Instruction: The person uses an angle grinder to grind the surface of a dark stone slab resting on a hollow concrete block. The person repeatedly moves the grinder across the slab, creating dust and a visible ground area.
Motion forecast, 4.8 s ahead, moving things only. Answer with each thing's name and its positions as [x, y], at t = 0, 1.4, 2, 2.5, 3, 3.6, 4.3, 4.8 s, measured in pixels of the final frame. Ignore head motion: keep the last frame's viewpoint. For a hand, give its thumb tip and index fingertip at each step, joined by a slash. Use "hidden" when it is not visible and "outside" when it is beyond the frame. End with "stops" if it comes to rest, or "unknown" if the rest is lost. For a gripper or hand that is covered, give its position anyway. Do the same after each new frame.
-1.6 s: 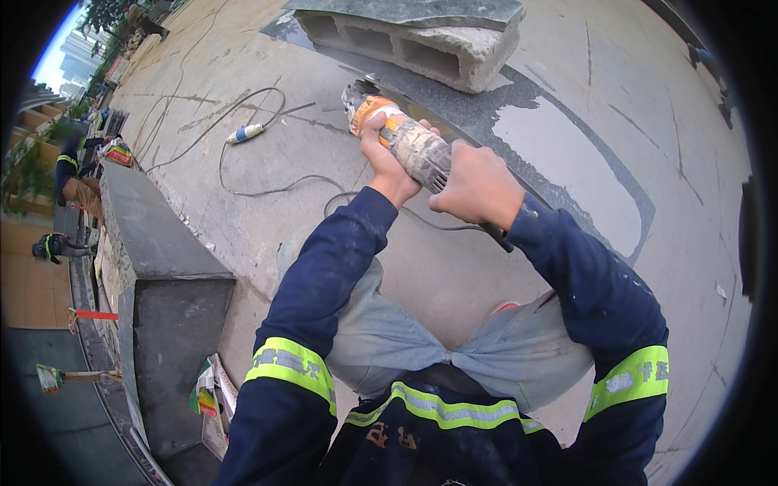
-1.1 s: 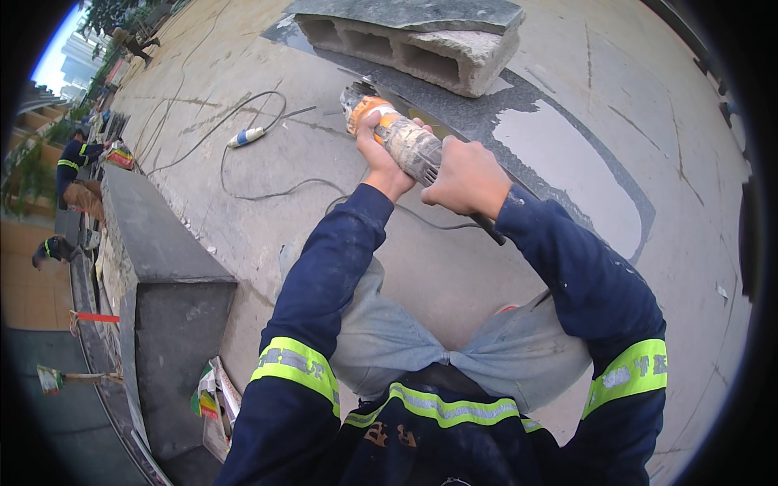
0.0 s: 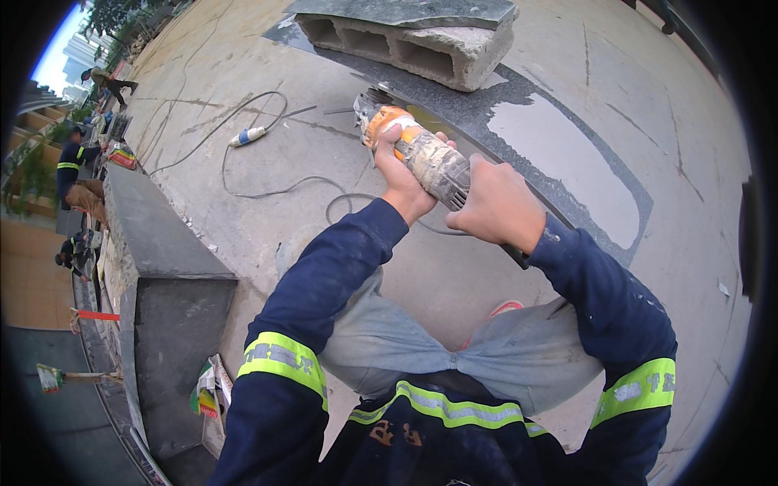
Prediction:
orange and grey angle grinder: [416, 148] [419, 151] [406, 141] [405, 137] [416, 148] [423, 155] [424, 156] [415, 146]
left hand: [392, 124]/[429, 131] [395, 127]/[434, 137] [383, 120]/[416, 128] [382, 113]/[415, 122] [391, 123]/[427, 132] [399, 130]/[436, 140] [400, 131]/[436, 140] [391, 123]/[425, 132]
right hand: [462, 215]/[479, 187] [466, 217]/[483, 191] [446, 203]/[467, 177] [443, 199]/[461, 171] [460, 214]/[478, 186] [470, 223]/[486, 193] [472, 222]/[488, 195] [462, 210]/[476, 184]

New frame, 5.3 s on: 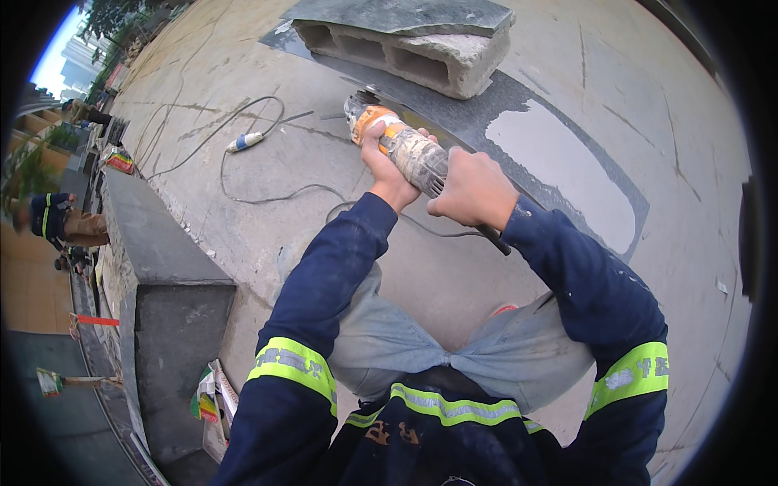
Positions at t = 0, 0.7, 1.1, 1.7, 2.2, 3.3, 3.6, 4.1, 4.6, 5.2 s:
orange and grey angle grinder: [401, 142] [411, 151] [423, 163] [430, 169] [429, 169] [406, 144] [402, 143] [416, 154] [426, 164] [434, 171]
left hand: [379, 121]/[412, 129] [387, 126]/[421, 135] [398, 137]/[434, 144] [406, 143]/[441, 152] [406, 143]/[441, 152] [383, 122]/[415, 131] [381, 122]/[414, 131] [392, 130]/[427, 141] [403, 139]/[438, 151] [407, 146]/[445, 156]
right hand: [443, 204]/[460, 177] [454, 217]/[472, 188] [468, 230]/[486, 201] [478, 238]/[494, 208] [469, 236]/[494, 211] [438, 209]/[461, 188] [434, 206]/[458, 186] [447, 223]/[474, 195] [462, 232]/[482, 205] [469, 245]/[490, 217]

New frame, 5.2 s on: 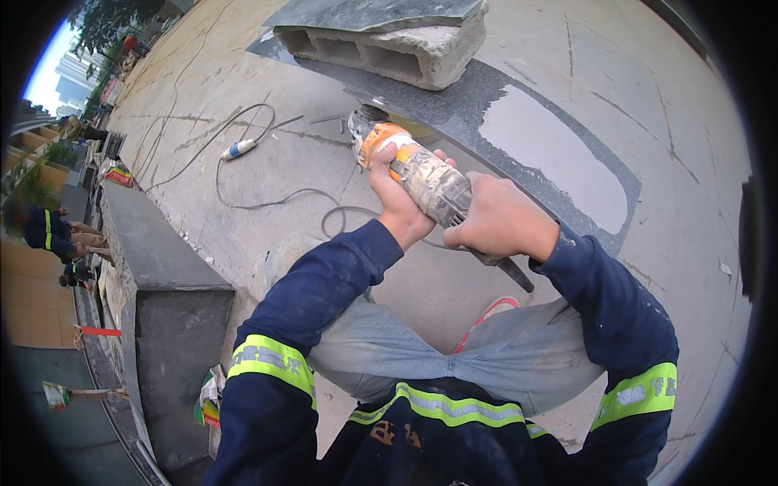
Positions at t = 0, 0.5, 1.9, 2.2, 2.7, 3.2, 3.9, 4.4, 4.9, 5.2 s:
orange and grey angle grinder: [413, 165] [412, 163] [394, 149] [404, 157] [414, 165] [421, 172] [422, 173] [413, 165] [400, 157] [399, 152]
left hand: [386, 143]/[426, 150] [385, 140]/[425, 148] [370, 129]/[407, 135] [378, 135]/[417, 142] [389, 142]/[427, 150] [395, 147]/[434, 157] [398, 147]/[435, 157] [389, 142]/[426, 151] [378, 135]/[413, 142] [375, 132]/[409, 138]
right hand: [452, 237]/[474, 209] [449, 234]/[475, 209] [433, 213]/[456, 188] [444, 223]/[467, 196] [454, 234]/[476, 205] [461, 241]/[482, 215] [462, 241]/[485, 216] [454, 232]/[476, 206] [441, 219]/[463, 194] [438, 213]/[457, 188]

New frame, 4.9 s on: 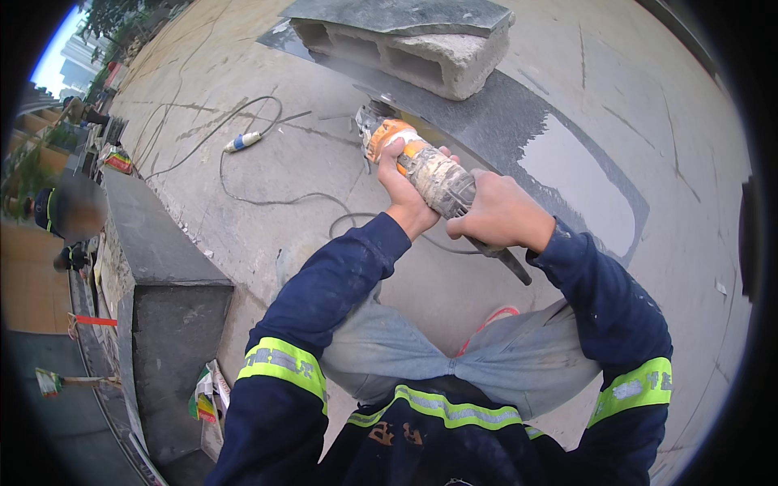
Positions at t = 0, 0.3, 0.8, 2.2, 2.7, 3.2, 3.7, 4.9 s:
orange and grey angle grinder: [418, 162] [417, 157] [373, 149] [284, 131] [287, 120] [280, 129] [290, 111] [380, 171]
left hand: [397, 138]/[431, 147] [393, 134]/[427, 142] [351, 130]/[382, 131] [245, 112]/[270, 105] [244, 103]/[271, 95] [228, 111]/[259, 101] [266, 95]/[292, 86] [348, 141]/[373, 131]
right hand: [458, 228]/[479, 203] [454, 221]/[473, 196] [417, 208]/[436, 178] [426, 43]/[431, 10] [453, 50]/[419, 12] [442, 57]/[425, 11] [350, 168]/[352, 102] [443, 250]/[457, 200]

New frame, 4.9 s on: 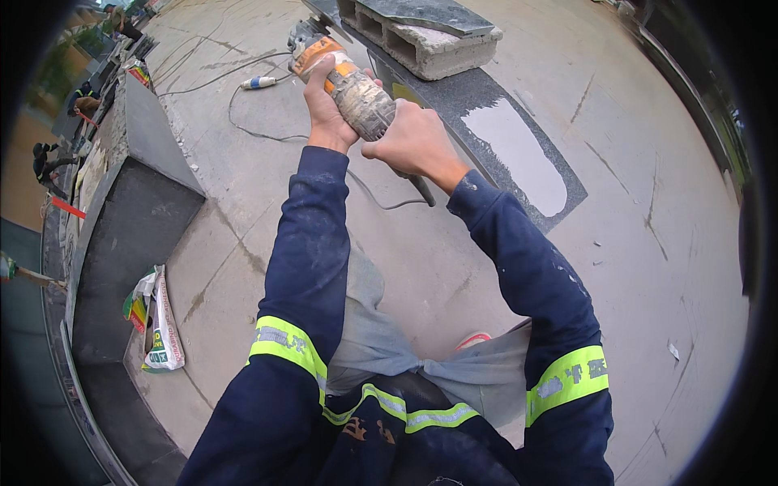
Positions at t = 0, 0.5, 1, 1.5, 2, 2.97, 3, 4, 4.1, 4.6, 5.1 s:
orange and grey angle grinder: [344, 84] [372, 101] [374, 108] [386, 112] [386, 113] [387, 114] [387, 114] [386, 105] [387, 105] [391, 110] [392, 114]
left hand: [329, 56]/[351, 64] [353, 76]/[382, 85] [353, 81]/[382, 91] [368, 90]/[400, 104] [368, 91]/[396, 103] [371, 94]/[398, 107] [371, 94]/[398, 106] [369, 84]/[394, 94] [369, 84]/[395, 94] [374, 90]/[401, 102] [377, 93]/[403, 103]
right hand: [373, 149]/[397, 125] [391, 167]/[413, 142] [391, 175]/[416, 150] [404, 175]/[427, 154] [402, 173]/[426, 152] [404, 173]/[428, 153] [404, 173]/[428, 153] [401, 158]/[421, 143] [402, 160]/[422, 144] [408, 168]/[429, 151] [410, 174]/[431, 156]

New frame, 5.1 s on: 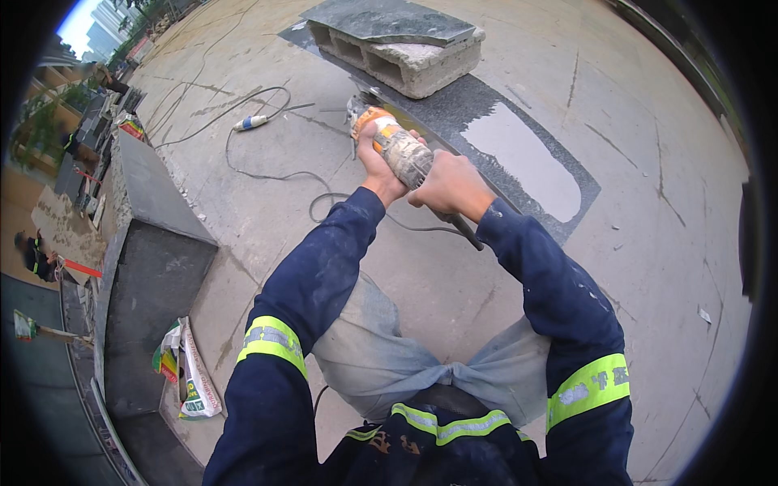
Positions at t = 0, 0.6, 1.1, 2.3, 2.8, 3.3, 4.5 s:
right hand: [420, 201]/[439, 178] [420, 206]/[443, 181] [415, 197]/[434, 174] [407, 190]/[427, 171] [417, 201]/[437, 179] stops

